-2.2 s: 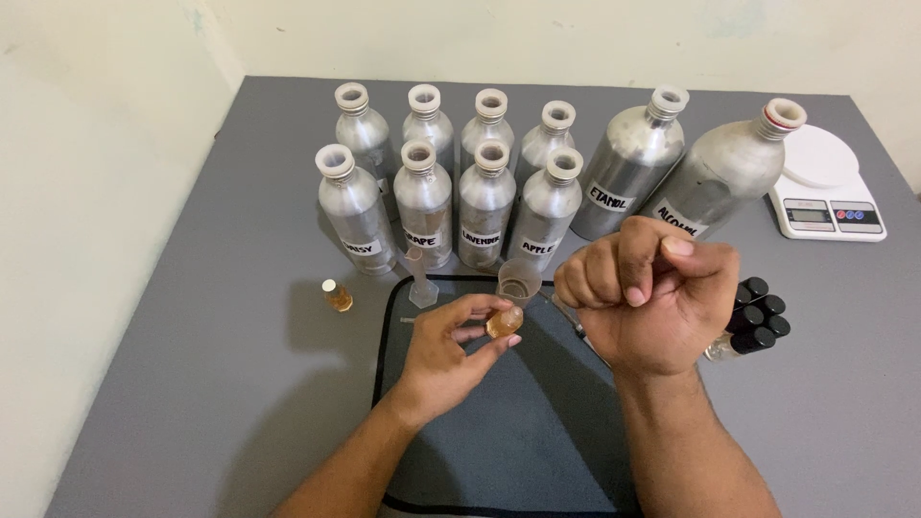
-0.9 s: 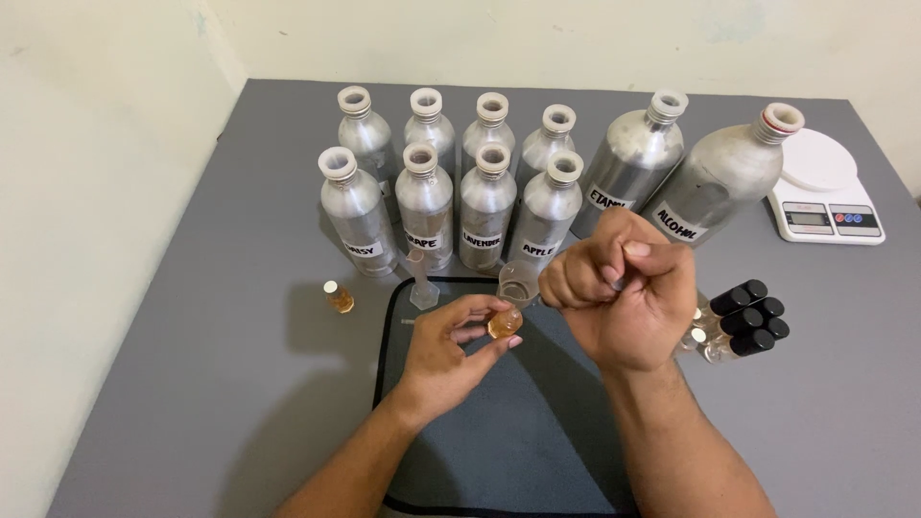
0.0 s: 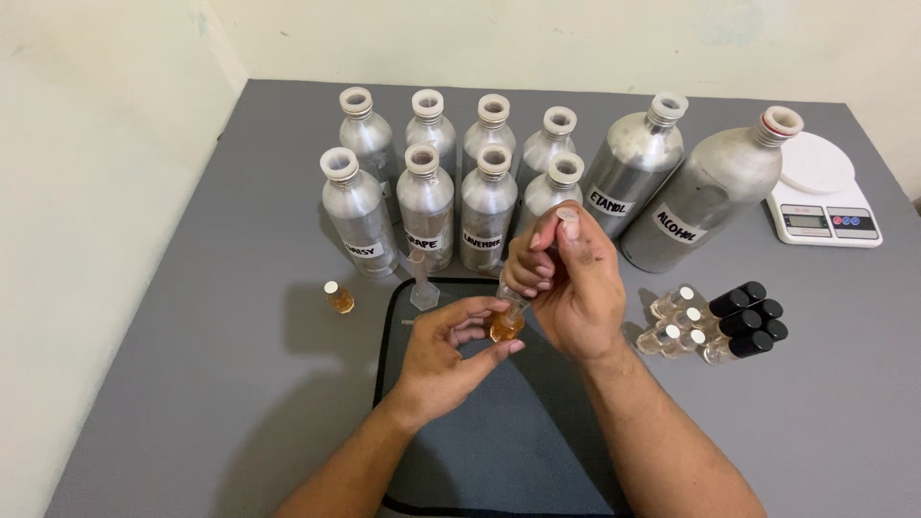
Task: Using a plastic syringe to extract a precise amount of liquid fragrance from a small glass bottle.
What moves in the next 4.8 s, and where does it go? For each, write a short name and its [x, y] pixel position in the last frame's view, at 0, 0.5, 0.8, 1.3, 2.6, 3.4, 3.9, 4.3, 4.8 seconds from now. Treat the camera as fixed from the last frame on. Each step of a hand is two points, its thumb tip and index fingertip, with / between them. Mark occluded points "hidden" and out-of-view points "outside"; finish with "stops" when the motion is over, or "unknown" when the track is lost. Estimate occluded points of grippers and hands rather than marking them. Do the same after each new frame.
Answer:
clear plastic syringe: [548, 256] [555, 255] [558, 255] [561, 255] [563, 256] [565, 254] stops
left hand: [518, 347]/[509, 305] [520, 348]/[511, 305] [523, 350]/[514, 306] [525, 351]/[511, 308] [523, 354]/[515, 308] [525, 366]/[516, 323] [522, 356]/[513, 313] stops
right hand: [569, 225]/[535, 247] [580, 220]/[551, 250] [583, 220]/[551, 242] [589, 220]/[560, 229] [602, 212]/[566, 250] [601, 203]/[568, 254] [605, 206]/[573, 258] [610, 204]/[572, 260] [614, 205]/[574, 262]

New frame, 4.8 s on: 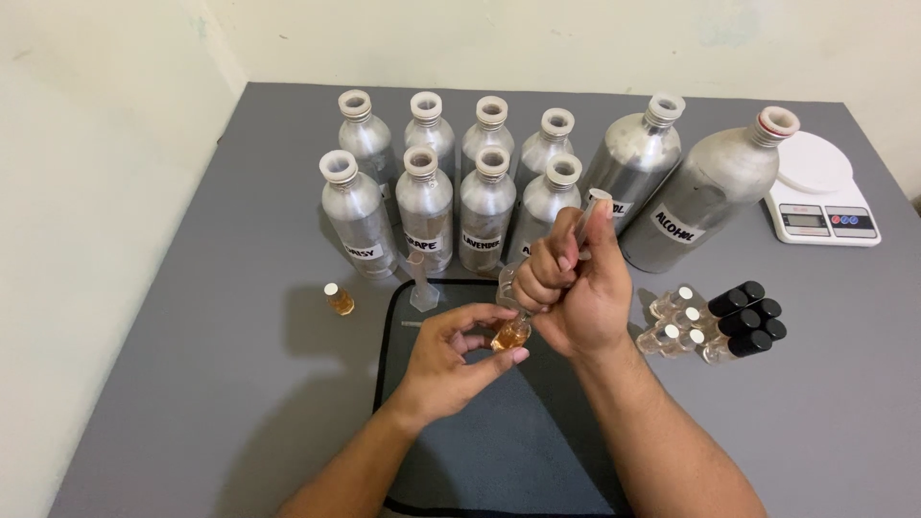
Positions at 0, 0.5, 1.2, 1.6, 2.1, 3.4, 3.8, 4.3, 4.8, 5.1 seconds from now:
clear plastic syringe: [568, 252] [577, 260] [604, 276] [613, 281] [621, 282] [626, 287] [625, 287] [621, 287] stops
right hand: [611, 206]/[572, 263] [649, 213]/[570, 261] [673, 231]/[606, 300] [676, 248]/[622, 308] [682, 254]/[630, 311] [682, 269]/[644, 317] [682, 272]/[644, 320] [668, 276]/[644, 319] [661, 276]/[640, 318] [658, 278]/[639, 316]

